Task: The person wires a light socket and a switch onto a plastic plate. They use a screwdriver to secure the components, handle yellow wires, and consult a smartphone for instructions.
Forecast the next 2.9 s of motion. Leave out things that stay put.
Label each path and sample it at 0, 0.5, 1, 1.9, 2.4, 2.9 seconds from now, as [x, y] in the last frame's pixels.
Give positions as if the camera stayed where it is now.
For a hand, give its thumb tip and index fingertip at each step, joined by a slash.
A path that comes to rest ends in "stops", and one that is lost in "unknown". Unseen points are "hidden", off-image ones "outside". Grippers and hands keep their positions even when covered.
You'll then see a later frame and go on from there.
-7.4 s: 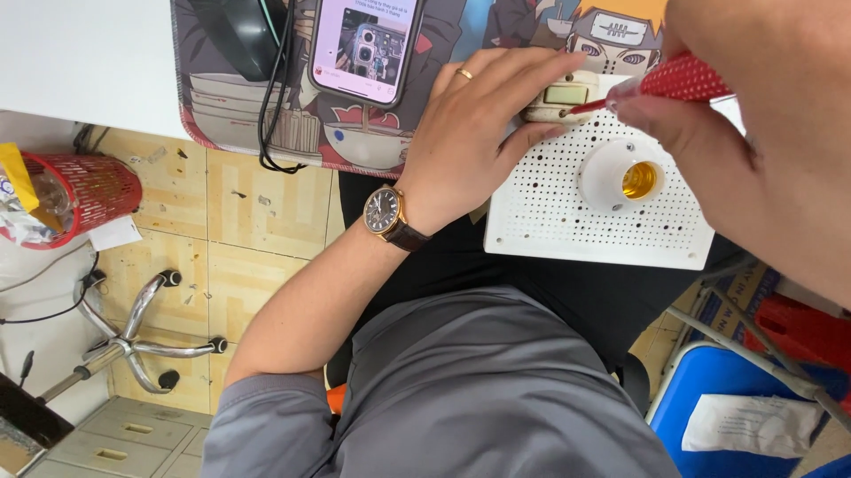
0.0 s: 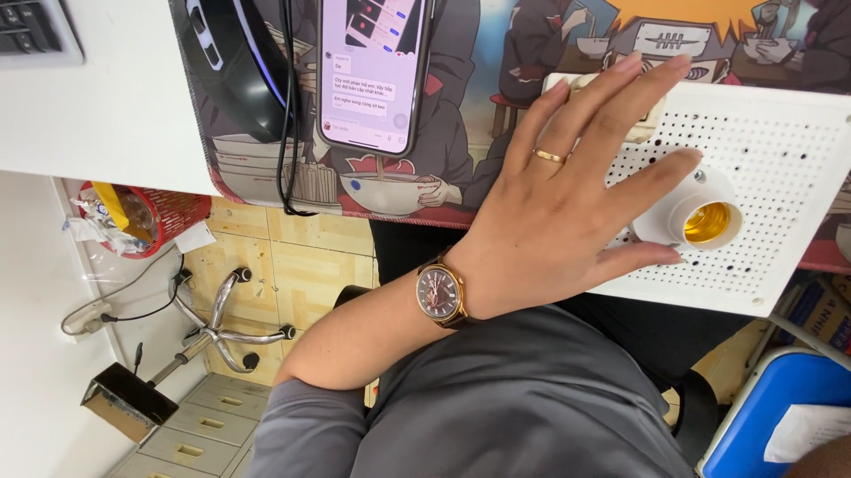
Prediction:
white perforated plate with light socket and switch: [698, 197] [767, 166] [714, 43] stops
smartphone: [372, 60] [372, 60] [372, 60] [372, 60] outside outside
left hand: [677, 247]/[678, 165] [758, 213]/[784, 100] [528, 301]/[538, 291] [441, 245]/[441, 223] outside outside

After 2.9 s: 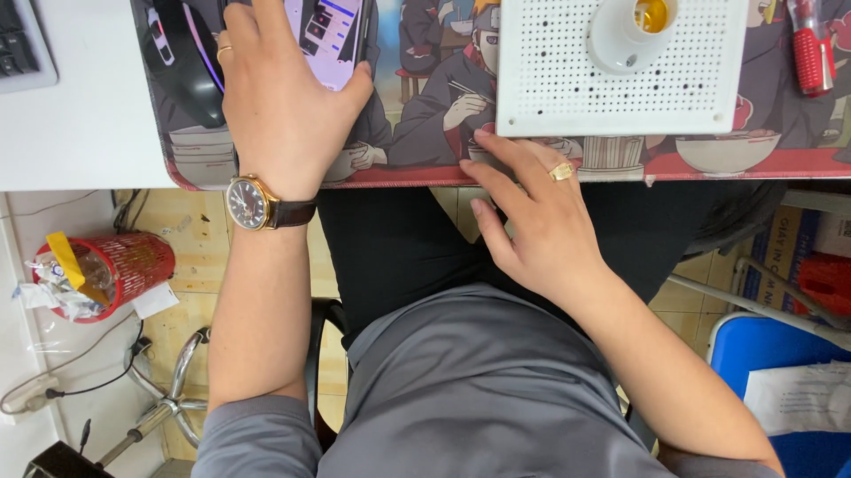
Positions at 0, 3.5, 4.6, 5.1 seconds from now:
white perforated plate with light socket and switch: [620, 42] [620, 42] [572, 122] [578, 120]
smartphone: [330, 24] [287, 131] stops
left hand: [360, 64]/outside [513, 171]/[499, 118] [526, 194]/[518, 134] [517, 190]/[513, 129]

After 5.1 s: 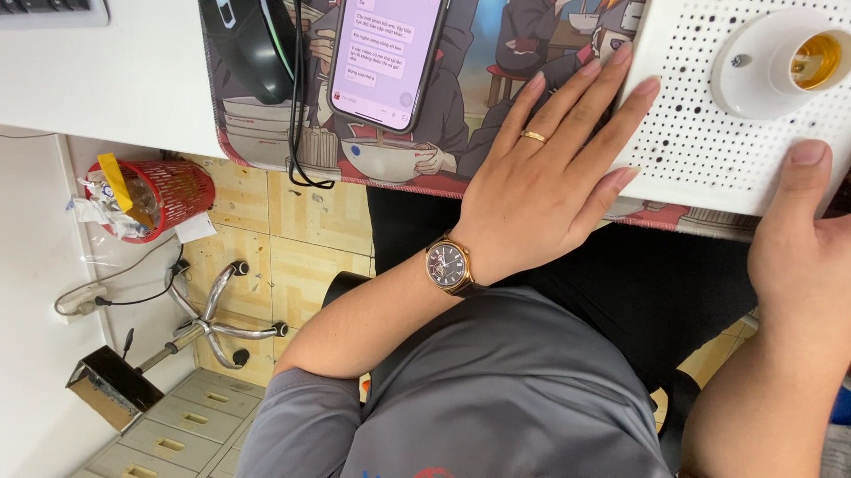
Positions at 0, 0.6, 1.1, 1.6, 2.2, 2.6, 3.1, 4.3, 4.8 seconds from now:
white perforated plate with light socket and switch: [747, 84] [745, 91] [748, 79] [704, 105] stops
smartphone: [390, 40] [390, 40] [390, 40] [359, 39] [363, 109] [422, 93] [425, 99] [437, 99] [439, 98]
left hand: [631, 164]/[651, 85] [629, 166]/[650, 88] [558, 146]/[542, 61] [407, 87]/[336, 1] [330, 105]/[376, 10] [400, 159]/[388, 31] [438, 159]/[384, 31] stops
right hand: [815, 142]/[835, 117] [822, 148]/[834, 119] outside/[849, 121] [451, 170]/[468, 68] [434, 170]/[475, 25] [507, 176]/[529, 16] [494, 155]/[519, 21] [508, 175]/[574, 2] [506, 175]/[571, 4]

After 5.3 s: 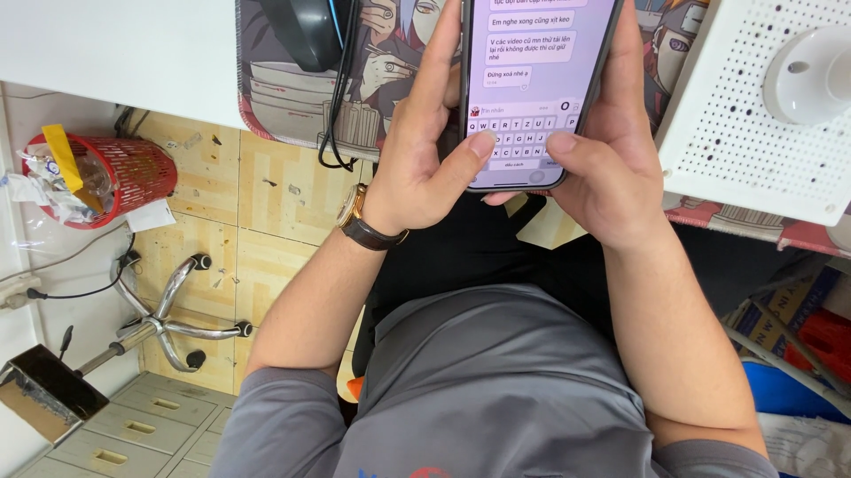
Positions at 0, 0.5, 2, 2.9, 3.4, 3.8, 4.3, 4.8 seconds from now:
left hand: [489, 133]/[449, 7] [486, 140]/[452, 5] [500, 140]/[451, 9] [498, 138]/[449, 8] [499, 134]/[447, 7] [496, 135]/[447, 6] [497, 140]/[447, 10] [465, 104]/[446, 9]
right hand: [552, 133]/[623, 4] [557, 152]/[622, 1] [572, 121]/[618, 4] [558, 151]/[619, 3] [533, 144]/[621, 1] [553, 166]/[622, 2] [571, 116]/[615, 4] [545, 165]/[606, 8]

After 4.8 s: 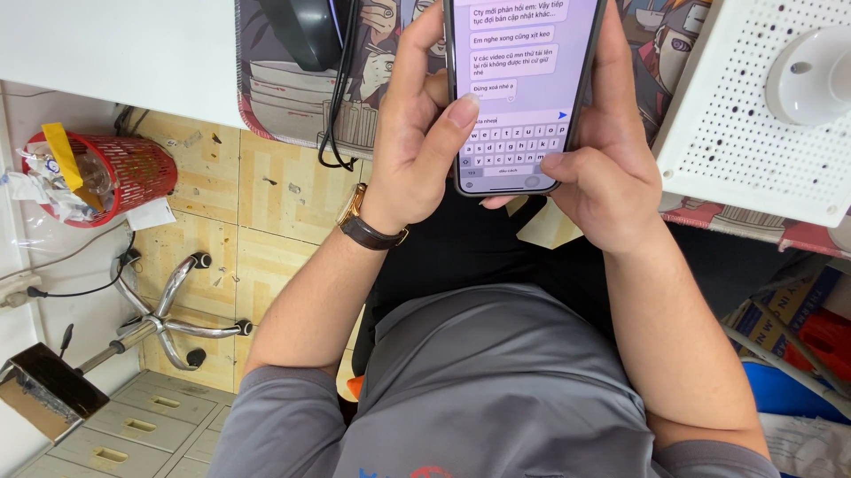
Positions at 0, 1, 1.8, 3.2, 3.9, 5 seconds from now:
smartphone: [519, 66] [517, 68] [438, 83] [474, 70] [476, 67] [483, 72]
left hand: [467, 101]/[448, 5] [470, 106]/[442, 6] [345, 40]/[508, 31] [393, 51]/[505, 32] [390, 40]/[523, 29] [405, 52]/[513, 46]
right hand: [546, 163]/[609, 5] [525, 148]/[605, 2] [544, 136]/[570, 8] [519, 183]/[533, 80] [563, 162]/[509, 113] [513, 155]/[553, 50]

